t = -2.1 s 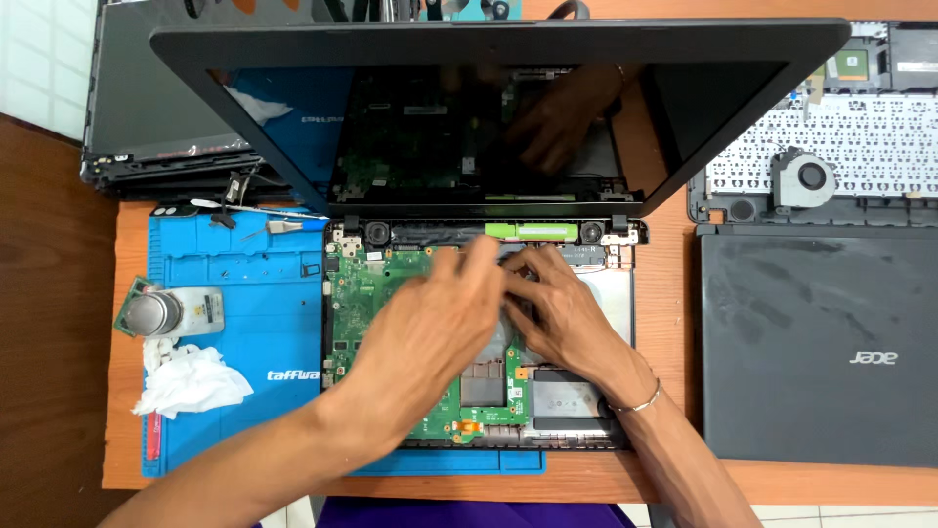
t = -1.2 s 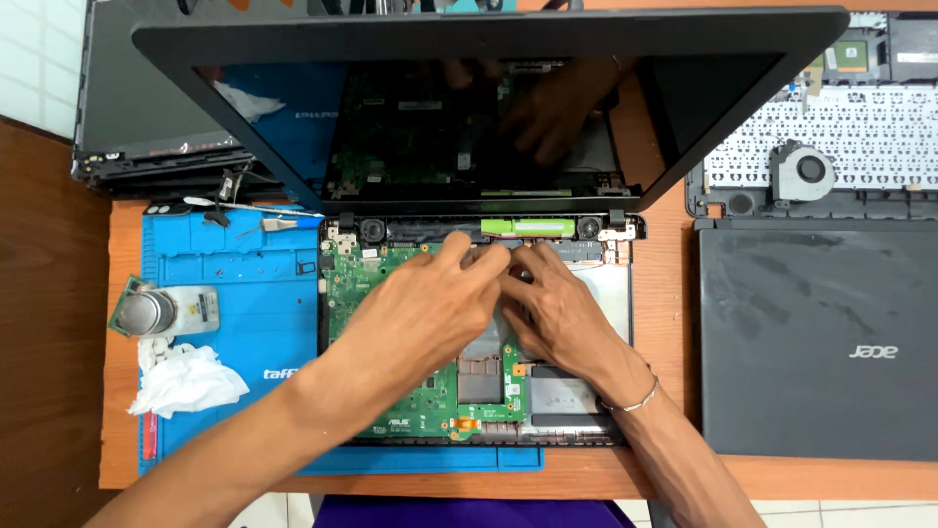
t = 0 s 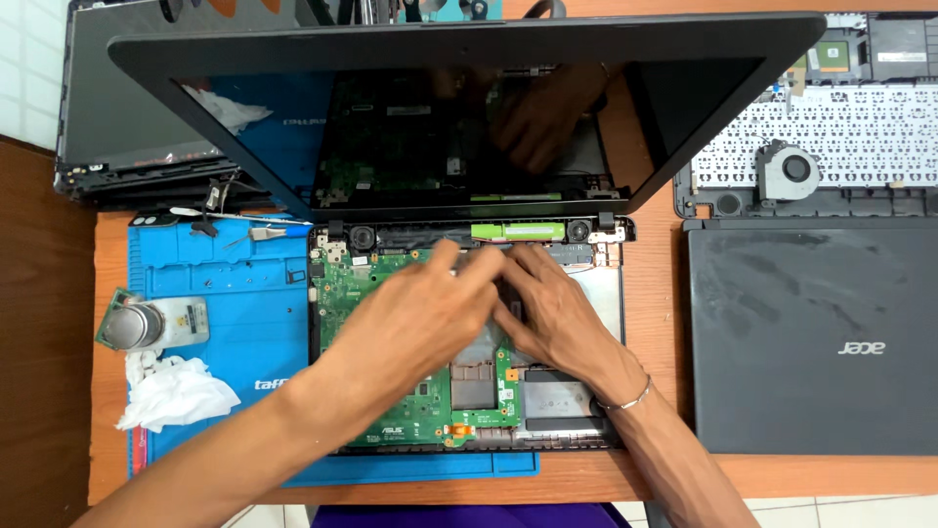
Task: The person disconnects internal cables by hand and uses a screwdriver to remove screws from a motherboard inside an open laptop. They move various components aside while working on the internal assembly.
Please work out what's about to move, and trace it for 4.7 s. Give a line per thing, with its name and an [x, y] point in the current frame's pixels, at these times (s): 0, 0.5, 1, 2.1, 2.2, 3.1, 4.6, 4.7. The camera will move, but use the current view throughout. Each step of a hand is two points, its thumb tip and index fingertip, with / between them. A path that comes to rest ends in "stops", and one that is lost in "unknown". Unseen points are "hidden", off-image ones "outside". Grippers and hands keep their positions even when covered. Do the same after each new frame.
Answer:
yellow-green screwdriver: hidden hidden hidden hidden hidden [378, 308] [439, 272] [440, 273]
left hand: [446, 310]/[443, 303] [442, 313]/[439, 303] [451, 320]/[448, 309] [370, 326]/[393, 294] [361, 323]/[382, 296] [339, 340]/[361, 312] [399, 298]/[419, 270] [397, 300]/[416, 276]
right hand: [494, 308]/[492, 262] [484, 309]/[480, 276] [491, 314]/[479, 280] [474, 303]/[474, 276] [475, 303]/[473, 278] [475, 306]/[475, 281] [489, 324]/[478, 304] [477, 314]/[479, 302]

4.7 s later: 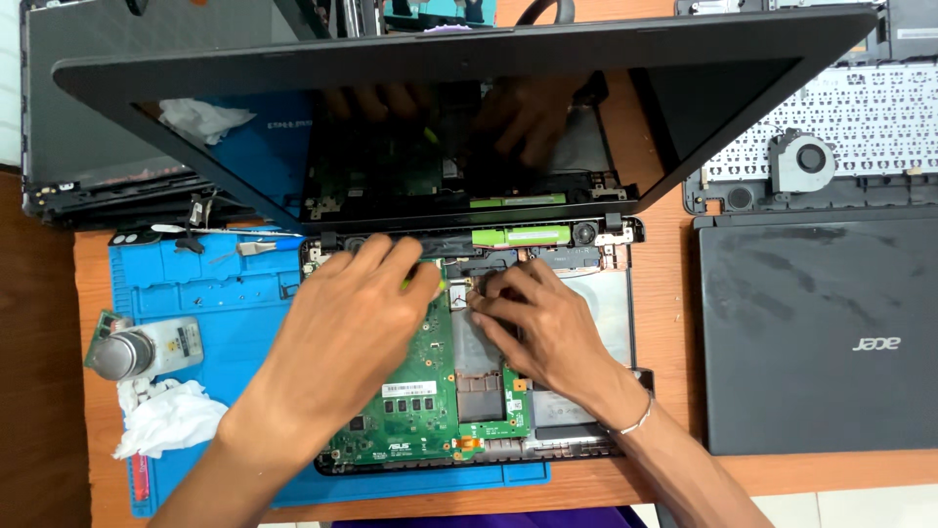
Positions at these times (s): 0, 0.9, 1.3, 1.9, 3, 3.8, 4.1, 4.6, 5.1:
yellow-green screwdriver: [438, 285] [430, 307] [434, 307] [434, 311] [433, 318] [395, 304] [401, 299] [424, 283] [440, 283]
left hand: [394, 315]/[413, 289] [388, 333]/[412, 307] [393, 331]/[412, 309] [396, 333]/[415, 310] [386, 346]/[415, 317] [378, 326]/[368, 319] [383, 319]/[374, 311] [391, 300]/[403, 283] [399, 298]/[414, 281]
right hand: [478, 323]/[479, 310] [473, 317]/[476, 295] [473, 318]/[474, 299] [473, 317]/[478, 302] [473, 325]/[482, 311] [471, 314]/[472, 286] [470, 314]/[473, 286] [471, 313]/[475, 293] [474, 317]/[471, 301]

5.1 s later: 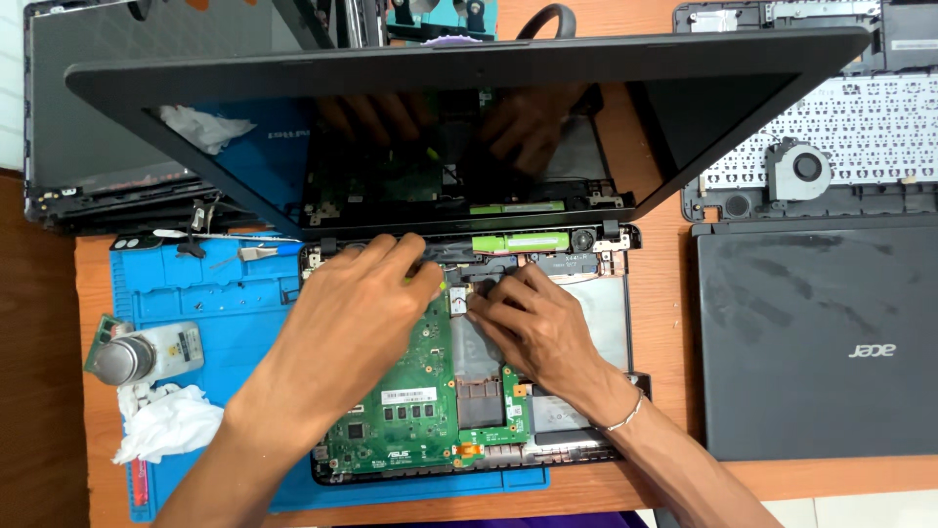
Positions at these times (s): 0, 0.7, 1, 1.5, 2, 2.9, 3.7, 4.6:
left hand: [400, 300]/[414, 283] [438, 307]/[432, 293] [424, 294]/[416, 287] [418, 293]/[419, 275] [423, 301]/[427, 288] [431, 308]/[432, 296] [418, 297]/[426, 273] [361, 309]/[371, 297]
right hand: [474, 319]/[471, 303] [490, 330]/[492, 322] [491, 334]/[490, 324] [490, 336]/[487, 320] [491, 334]/[492, 322] [492, 339]/[490, 324] [495, 344]/[487, 324] [492, 335]/[470, 302]

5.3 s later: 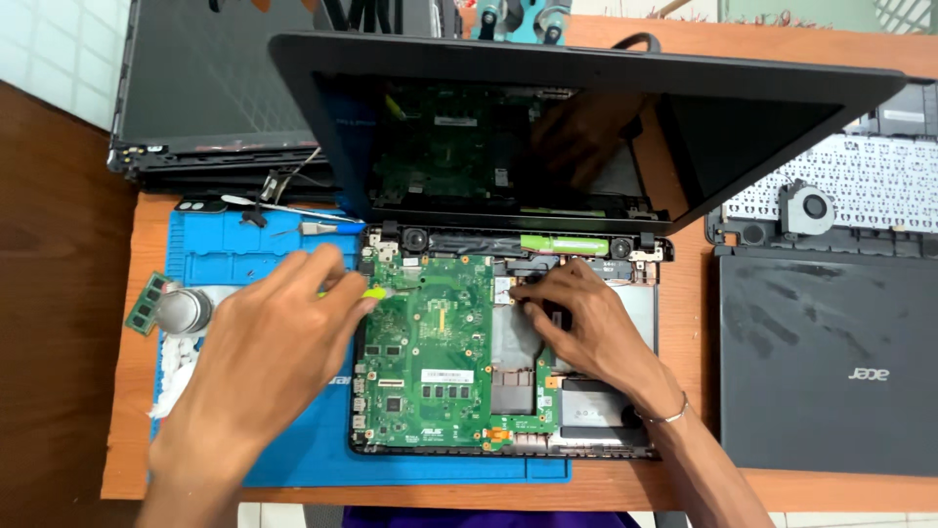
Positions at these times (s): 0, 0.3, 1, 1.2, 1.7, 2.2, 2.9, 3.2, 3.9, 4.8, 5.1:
yellow-green screwdriver: [372, 293] [323, 313] [322, 269] [335, 252] [348, 236] [362, 238] hidden hidden hidden hidden hidden
left hand: [367, 308]/[343, 305] [322, 327]/[300, 324] [316, 284]/[292, 289] [327, 259]/[307, 269] [337, 240]/[324, 243] [334, 248]/[345, 232] [351, 249]/[351, 241] [362, 248]/[357, 246] [354, 245]/[348, 243] [382, 235]/[343, 230] [374, 253]/[372, 240]
right hand: [529, 311]/[521, 294] [522, 304]/[519, 290] [501, 290]/[510, 281] [449, 295]/[437, 260] [428, 294]/[412, 257] [427, 295]/[411, 258] [426, 295]/[410, 260] [425, 296]/[411, 261] [427, 297]/[411, 260] [427, 296]/[411, 261] [427, 297]/[419, 269]

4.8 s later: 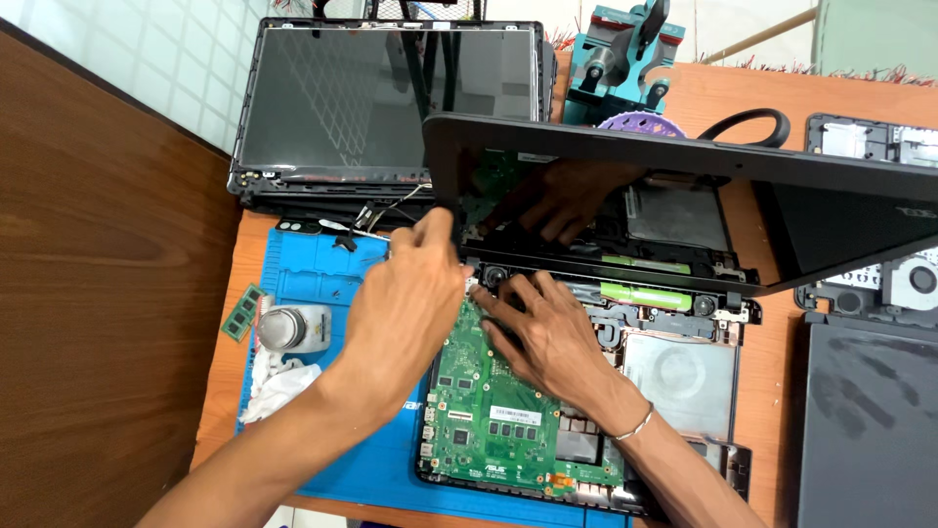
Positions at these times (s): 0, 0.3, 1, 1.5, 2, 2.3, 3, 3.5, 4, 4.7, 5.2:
left hand: [455, 267]/[419, 259] [446, 284]/[445, 271] [438, 274]/[433, 260] [446, 285]/[445, 275] [438, 287]/[432, 284] [430, 278]/[422, 272] [435, 281]/[429, 275] [420, 292]/[426, 281] [428, 301]/[432, 290] [450, 295]/[443, 297] [447, 302]/[448, 293]
right hand: [489, 329]/[477, 293] [488, 330]/[484, 301] [488, 331]/[483, 302] [488, 332]/[484, 299] [489, 330]/[482, 299] [488, 330]/[477, 296] [490, 331]/[481, 300] [490, 331]/[479, 299] [490, 331]/[477, 297] [491, 330]/[489, 308] [492, 333]/[496, 314]

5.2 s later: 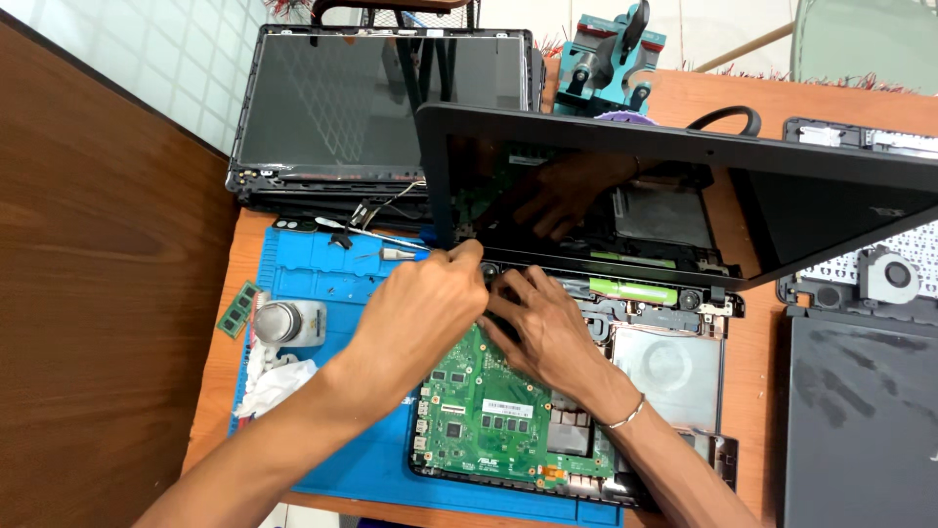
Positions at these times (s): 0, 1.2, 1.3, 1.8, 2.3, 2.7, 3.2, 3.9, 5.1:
yellow-green screwdriver: hidden hidden hidden hidden hidden hidden [455, 325] [512, 339] [550, 342]
left hand: [443, 296]/[443, 287] [435, 290]/[443, 273] [445, 289]/[448, 279] [433, 295]/[441, 278] [426, 289]/[429, 282] [420, 297]/[423, 288] [477, 340]/[451, 332] [534, 361]/[503, 350] [546, 348]/[533, 334]
right hand: [487, 327]/[490, 308] [482, 325]/[481, 301] [483, 326]/[482, 302] [484, 326]/[474, 293] [483, 326]/[471, 292] [484, 324]/[477, 292] [506, 352]/[503, 326] [558, 364]/[557, 348] [582, 346]/[572, 319]

